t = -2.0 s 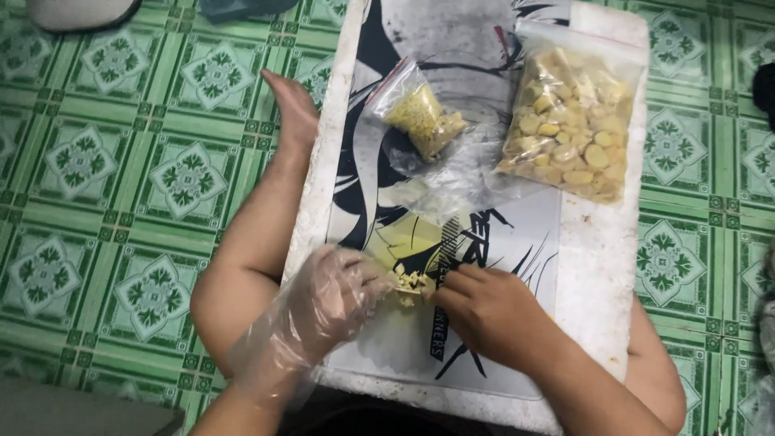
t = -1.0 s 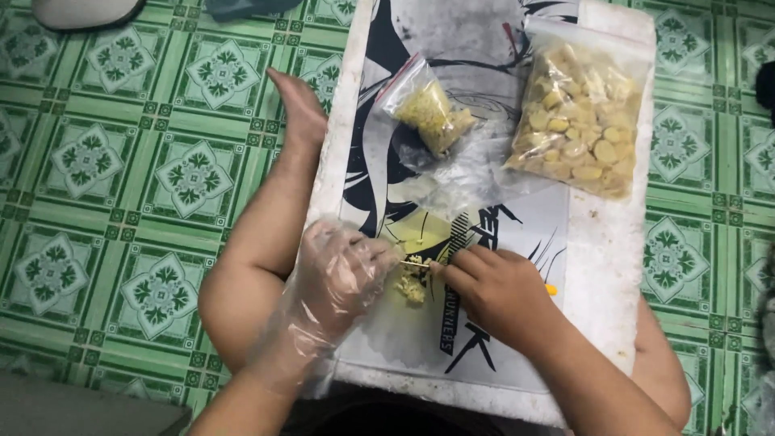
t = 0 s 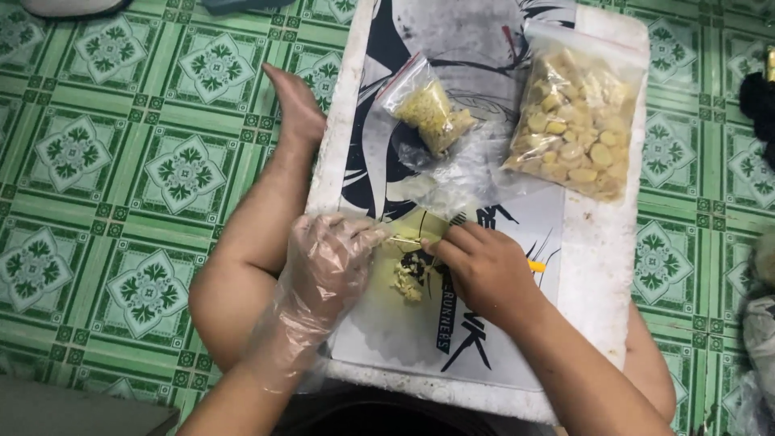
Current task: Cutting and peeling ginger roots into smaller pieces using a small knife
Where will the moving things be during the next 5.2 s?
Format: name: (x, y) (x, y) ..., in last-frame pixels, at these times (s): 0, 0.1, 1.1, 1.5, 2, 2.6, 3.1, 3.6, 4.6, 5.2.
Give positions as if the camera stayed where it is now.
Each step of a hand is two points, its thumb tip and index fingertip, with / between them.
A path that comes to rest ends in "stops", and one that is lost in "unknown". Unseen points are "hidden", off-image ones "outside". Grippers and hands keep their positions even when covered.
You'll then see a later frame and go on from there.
small knife with yellow handle: (413, 240) (413, 241) (419, 227) (416, 232) (427, 216) (415, 268) (410, 294) (406, 304) (410, 298) (411, 285)
left hand: (255, 70)/(276, 70) (253, 71)/(276, 70) (269, 70)/(273, 68) (278, 69)/(267, 68) (296, 70)/(268, 67) (322, 76)/(268, 67) (273, 70)/(270, 67) (296, 73)/(267, 70) (301, 71)/(267, 70) (282, 78)/(269, 73)
right hand: (443, 256)/(430, 240) (446, 256)/(431, 240) (453, 235)/(436, 220) (449, 241)/(431, 227) (457, 228)/(437, 221) (455, 265)/(431, 258) (449, 305)/(424, 280) (442, 329)/(422, 295) (438, 322)/(427, 298) (443, 304)/(426, 283)

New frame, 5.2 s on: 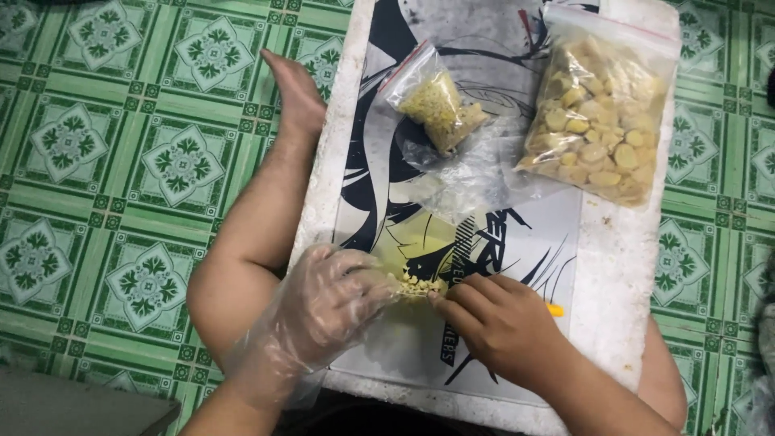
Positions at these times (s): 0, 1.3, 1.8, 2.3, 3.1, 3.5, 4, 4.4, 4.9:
small knife with yellow handle: (421, 292) (416, 265) (418, 271) (412, 278) (417, 285) (418, 283) (416, 283) (424, 280) (417, 284)
left hand: (283, 59)/(270, 51) (259, 58)/(277, 52) (262, 55)/(271, 49) (262, 53)/(272, 46) (286, 49)/(267, 47) (275, 50)/(267, 48) (293, 48)/(267, 46) (256, 50)/(265, 47) (256, 51)/(268, 47)
right hand: (455, 313)/(437, 290) (450, 275)/(435, 265) (456, 276)/(438, 265) (445, 284)/(430, 272) (448, 283)/(435, 276) (445, 281)/(439, 279) (434, 279)/(443, 283) (457, 286)/(452, 282) (449, 295)/(439, 281)

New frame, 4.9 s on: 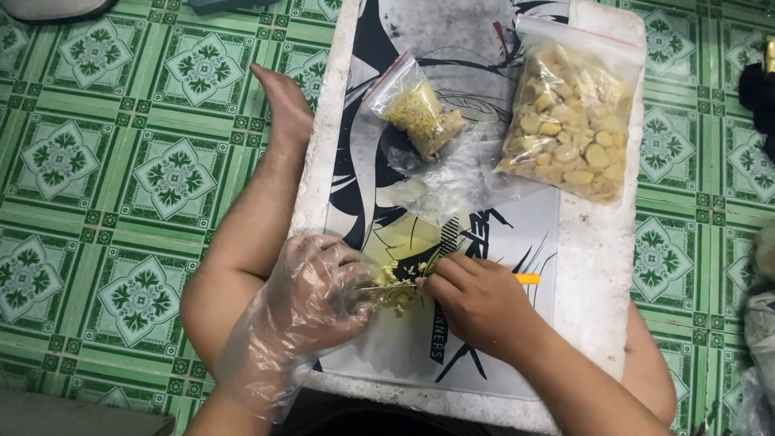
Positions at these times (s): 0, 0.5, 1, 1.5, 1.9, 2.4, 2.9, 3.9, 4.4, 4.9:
small knife with yellow handle: (407, 285) (414, 284) (419, 262) (418, 277) (410, 307) (447, 286) (447, 275) (436, 304) (434, 308) (430, 293)
small pile of chopped ginger: (392, 292) (392, 292) (392, 292) (390, 289) (425, 290) (420, 295) (420, 295) (405, 295) (404, 296) (402, 301)
left hand: (249, 71)/(259, 67) (247, 69)/(256, 68) (254, 66)/(255, 67) (295, 65)/(252, 66) (292, 71)/(257, 62) (262, 67)/(260, 68) (274, 70)/(260, 70) (289, 73)/(260, 71) (307, 76)/(260, 71) (287, 75)/(261, 72)
right hand: (438, 294)/(427, 281) (453, 291)/(446, 282) (454, 271)/(451, 267) (452, 285)/(444, 275) (434, 320)/(416, 302) (494, 291)/(477, 284) (495, 286)/(474, 275) (480, 309)/(466, 298) (480, 310)/(462, 297) (477, 298)/(457, 287)

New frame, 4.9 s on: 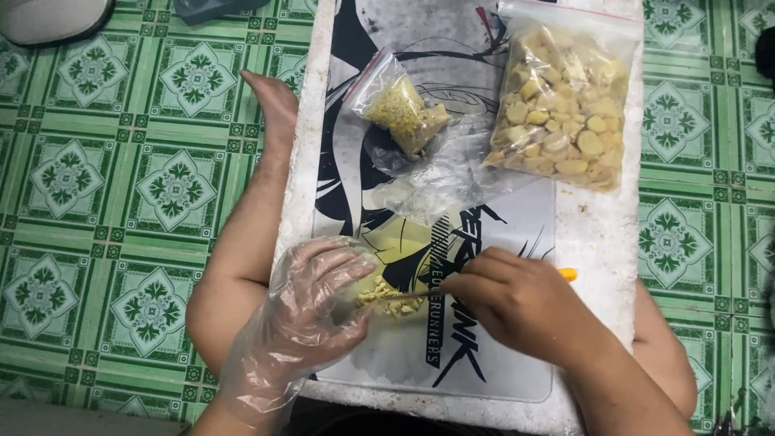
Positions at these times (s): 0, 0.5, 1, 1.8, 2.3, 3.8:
small knife with yellow handle: (420, 293) (404, 293) (399, 306) (386, 311) (393, 313) (387, 317)
small pile of chopped ginger: (390, 299) (390, 299) (380, 302) (380, 301) (395, 304) (415, 320)
left hand: (271, 73)/(248, 72) (299, 74)/(247, 71) (250, 78)/(254, 70) (285, 77)/(247, 74) (311, 82)/(243, 74) (294, 86)/(248, 82)
right hand: (469, 296)/(448, 286) (450, 291)/(426, 278) (439, 307)/(414, 290) (431, 330)/(402, 299) (447, 333)/(411, 297) (434, 326)/(401, 304)

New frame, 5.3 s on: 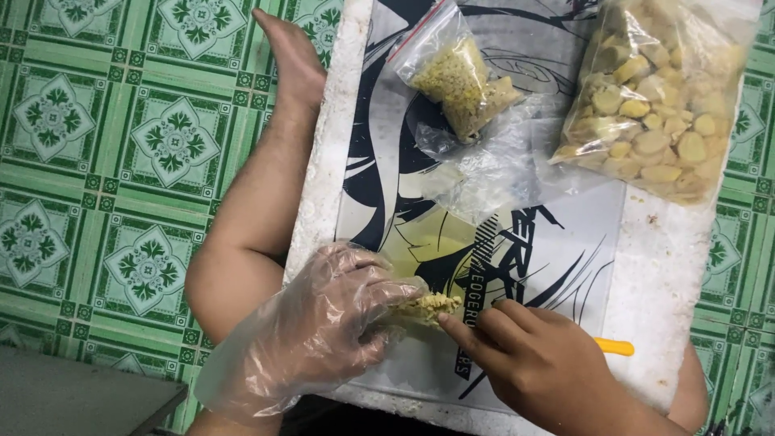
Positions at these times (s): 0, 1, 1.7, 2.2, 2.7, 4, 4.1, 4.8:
left hand: (298, 20)/(260, 7) (328, 32)/(254, 13) (346, 43)/(257, 15) (340, 41)/(261, 15) (317, 31)/(258, 16) (269, 18)/(262, 9) (277, 21)/(261, 9) (277, 17)/(260, 10)
right hand: (489, 353)/(446, 309) (503, 362)/(460, 318) (491, 356)/(446, 313) (486, 354)/(441, 311) (497, 357)/(449, 315) (498, 355)/(458, 308) (494, 352)/(452, 307) (493, 364)/(448, 319)

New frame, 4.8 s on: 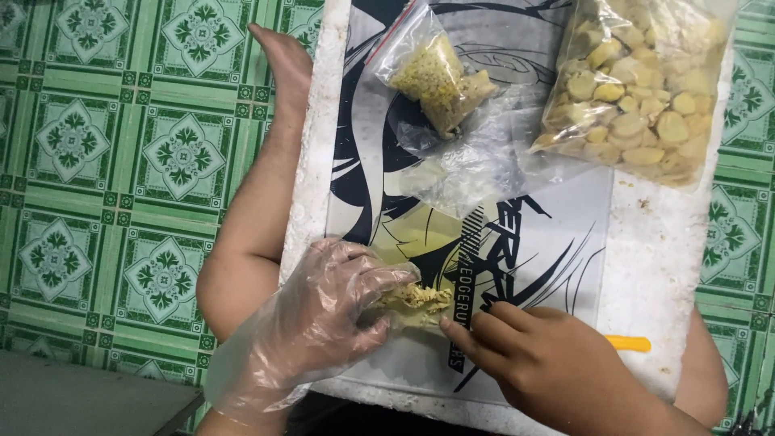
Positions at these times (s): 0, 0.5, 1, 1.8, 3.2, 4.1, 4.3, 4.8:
small knife with yellow handle: (426, 325) (464, 315) (432, 310) (470, 281) (469, 295) (483, 317) (467, 323) (460, 323)
left hand: (274, 29)/(259, 24) (331, 39)/(258, 24) (324, 29)/(255, 19) (238, 9)/(272, 3) (251, 0)/outside (221, 13)/(264, 4) (219, 14)/(260, 1) (215, 23)/(268, 13)
right hand: (495, 357)/(448, 313) (526, 320)/(488, 300) (484, 321)/(457, 296) (500, 346)/(487, 288) (538, 327)/(522, 290) (521, 382)/(532, 345) (499, 382)/(508, 346) (483, 374)/(494, 341)

